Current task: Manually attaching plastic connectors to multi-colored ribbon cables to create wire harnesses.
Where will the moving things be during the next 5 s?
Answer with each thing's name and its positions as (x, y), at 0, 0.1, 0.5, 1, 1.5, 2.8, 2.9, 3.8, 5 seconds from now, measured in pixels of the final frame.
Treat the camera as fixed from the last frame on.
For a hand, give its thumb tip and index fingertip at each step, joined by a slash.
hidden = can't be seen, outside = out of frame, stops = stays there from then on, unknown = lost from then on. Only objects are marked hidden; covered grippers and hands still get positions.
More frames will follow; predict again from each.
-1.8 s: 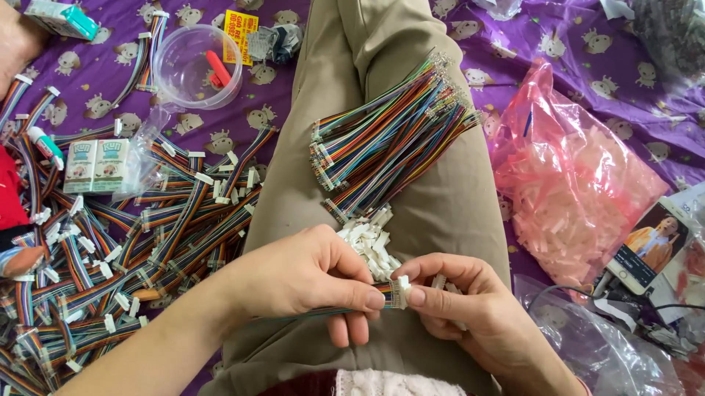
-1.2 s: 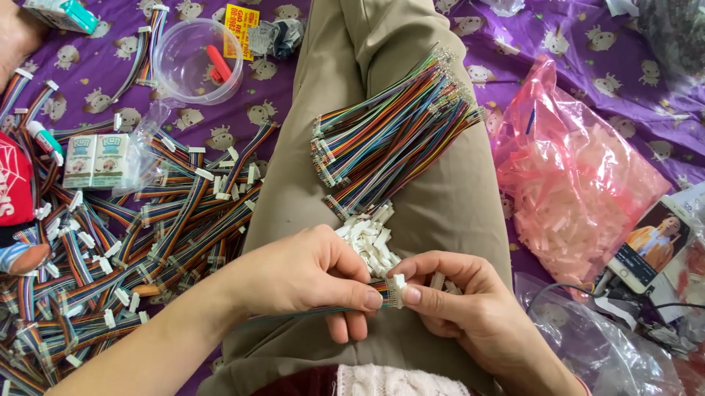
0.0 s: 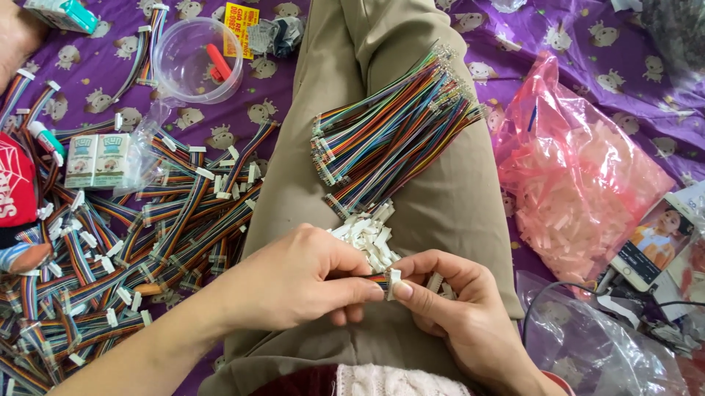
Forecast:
rainbow ribbon cable: (372, 279) (376, 277) (346, 296) (325, 311) (369, 290) (357, 271) (357, 271) hidden hidden
handful of white plastic connectors: (438, 285) (441, 284) (440, 283) (439, 284) (441, 284) (435, 279) (435, 279) hidden (429, 297)
left hand: (370, 293)/(357, 314) (379, 295)/(363, 317) (376, 278)/(375, 295) (369, 279)/(368, 297) (361, 283)/(365, 290) (373, 281)/(358, 289) (374, 279)/(352, 290) (293, 218)/(293, 206) (400, 274)/(420, 261)
right hand: (404, 291)/(396, 277) (406, 286)/(398, 274) (407, 288)/(397, 273) (408, 289)/(396, 274) (406, 290)/(399, 276) (400, 281)/(392, 268) (400, 279)/(392, 267) (400, 271)/(381, 272) (392, 296)/(386, 308)

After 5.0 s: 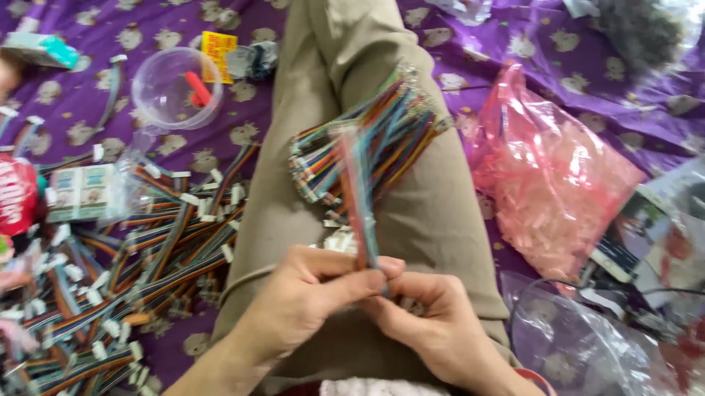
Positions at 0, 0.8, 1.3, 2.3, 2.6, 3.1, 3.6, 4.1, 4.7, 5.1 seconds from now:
rainbow ribbon cable: (359, 204) (336, 210) (304, 228) (353, 326) (354, 326) (389, 271) (397, 265) (386, 253) (378, 265) (382, 285)
handful of white plastic connectors: (410, 305) (409, 307) hidden hidden hidden hidden hidden (437, 295) (429, 286) (424, 294)
left hand: (377, 285)/(396, 270) (346, 230)/(372, 241) (294, 149)/(326, 154) (403, 296)/(404, 324) (401, 296)/(403, 324) (405, 291)/(412, 308) (395, 284)/(402, 292) (384, 269)/(396, 282) (371, 282)/(383, 290) (374, 299)/(387, 305)
right hand: (373, 306)/(368, 318) (371, 312)/(356, 308) (372, 308)/(353, 310) (414, 268)/(393, 268) (406, 276)/(394, 277) (409, 262)/(399, 267) (416, 250)/(402, 255) (428, 242)/(398, 255) (418, 247)/(397, 236) (414, 264)/(398, 246)

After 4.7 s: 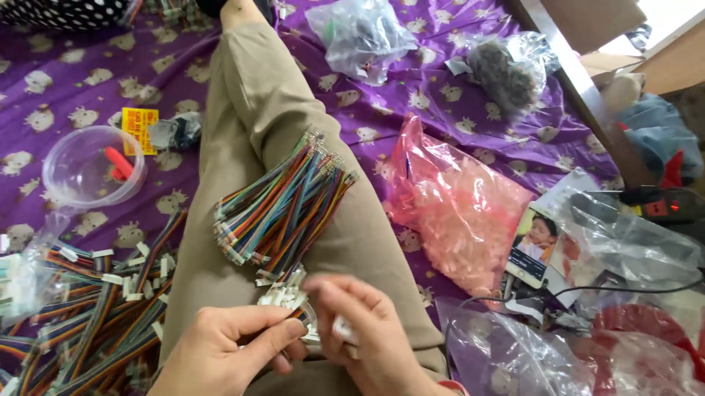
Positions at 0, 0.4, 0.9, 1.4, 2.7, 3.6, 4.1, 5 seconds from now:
rainbow ribbon cable: (297, 316) (305, 335) (298, 350) (299, 365) (283, 355) (289, 352) (293, 360) (298, 362)
white plastic connector: hidden hidden hidden (317, 358) (312, 342) (307, 348) (312, 354) (314, 355)
handful of white plastic connectors: (344, 329) (344, 337) hidden hidden (355, 334) (355, 338) (361, 346) (364, 348)
left hand: (291, 334)/(306, 340) (298, 351)/(312, 354) (292, 368)/(302, 378) (286, 384)/(291, 394) (276, 372)/(274, 390) (285, 374)/(279, 395) (290, 378)/(286, 393) (289, 378)/(281, 393)
right hand: (330, 292)/(310, 284) (330, 308)/(315, 293) (314, 353)/(303, 339) (325, 358)/(323, 344) (322, 346)/(306, 335) (316, 351)/(305, 341) (322, 363)/(312, 349) (323, 364)/(315, 352)

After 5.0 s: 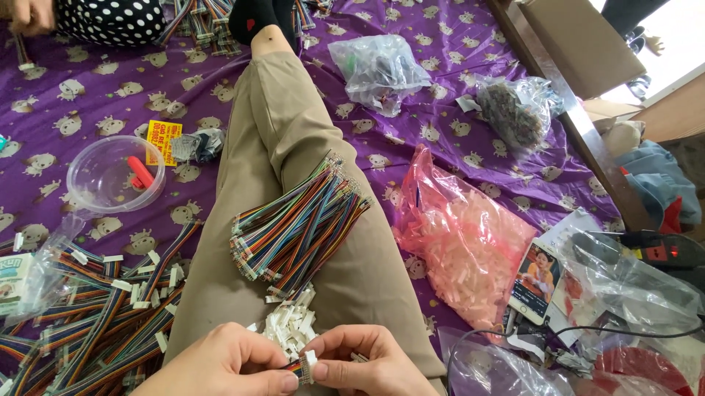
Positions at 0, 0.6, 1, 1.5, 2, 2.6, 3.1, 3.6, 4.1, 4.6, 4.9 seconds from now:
rainbow ribbon cable: (294, 370) (290, 354) (276, 356) (280, 350) (280, 349) (263, 378) (273, 372) (277, 356) (247, 359) (251, 356) (256, 353)
white plastic connector: (311, 363) (315, 345) (305, 348) (302, 344) (300, 343) (301, 350) (298, 351) (299, 346) stops
handful of white plastic connectors: (359, 358) (357, 340) (346, 342) (345, 342) (343, 342) (342, 345) (339, 348) (339, 347) (339, 343) (339, 342) hidden
left hand: (286, 385)/outside (285, 370)/(281, 391) (273, 372)/(270, 390) (277, 368)/(273, 386) (274, 366)/(265, 394) (269, 355)/(273, 374) (273, 359)/(268, 381) (274, 359)/(268, 386) (268, 373)/(260, 384) (269, 355)/(267, 363) (272, 358)/(268, 378)
right hand: (319, 372)/(311, 360) (326, 349)/(311, 341) (316, 354)/(302, 344) (312, 350)/(301, 341) (310, 352)/(298, 342) (309, 355)/(299, 346) (302, 361)/(296, 354) (301, 357)/(295, 349) (305, 350)/(297, 344) stops

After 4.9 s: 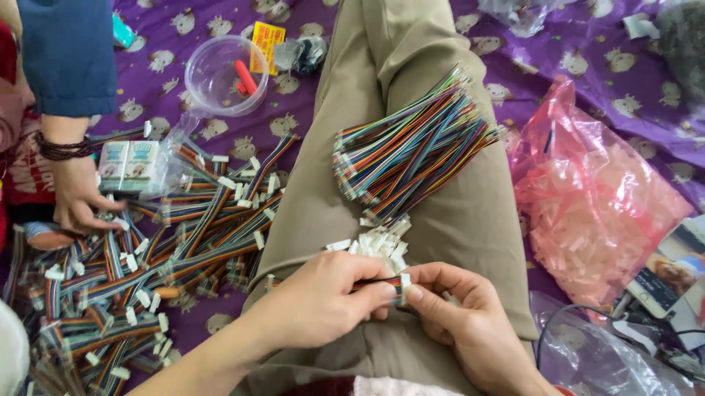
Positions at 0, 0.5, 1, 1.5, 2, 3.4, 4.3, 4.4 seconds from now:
rainbow ribbon cable: (369, 286) (266, 211) hidden hidden hidden hidden hidden hidden
white plastic connector: (405, 286) (284, 196) hidden hidden hidden hidden hidden hidden
rainbow ribbon cable: hidden hidden hidden (410, 141) (410, 137) (412, 223) (386, 231) (387, 236)
left hand: (388, 295)/(380, 313) (253, 217)/(251, 206) (399, 239)/(382, 227) (369, 177)/(355, 142) (379, 177)/(370, 128) (425, 271)/(441, 274) (378, 168)/(405, 171) (385, 164)/(413, 165)
right hand: (415, 296)/(403, 283) (433, 278)/(411, 278) (432, 276)/(410, 275) (433, 271)/(411, 271) (433, 265)/(411, 261) (413, 308)/(397, 317) (398, 325)/(373, 320) (394, 328)/(368, 320)

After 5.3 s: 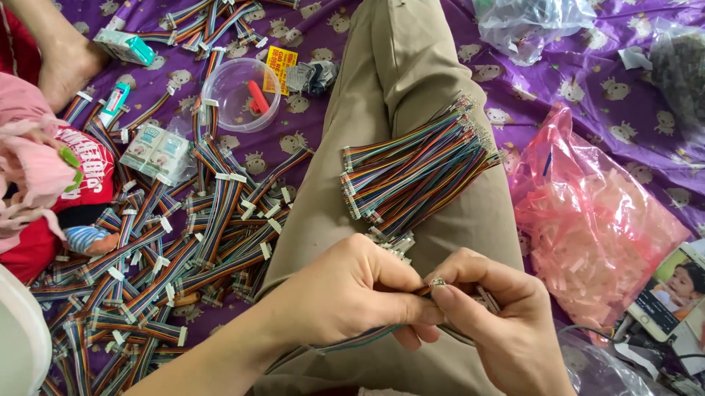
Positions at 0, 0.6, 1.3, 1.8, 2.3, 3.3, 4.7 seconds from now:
rainbow ribbon cable: (361, 339) (375, 338) (364, 336) (362, 333) (356, 330) (398, 308) (414, 306)
handful of white plastic connectors: (487, 300) (480, 297) hidden hidden (469, 328) (463, 324) (464, 300)
left hand: (428, 318)/(434, 328) (422, 313)/(431, 328) (427, 308)/(429, 324) (425, 306)/(433, 316) (417, 305)/(430, 318) (421, 294)/(426, 309) (420, 318)/(425, 326)
right hand: (443, 294)/(434, 294) (436, 290)/(430, 284) (446, 286)/(430, 293) (439, 284)/(424, 283) (442, 285)/(418, 285) (444, 263)/(424, 271) (438, 298)/(422, 295)

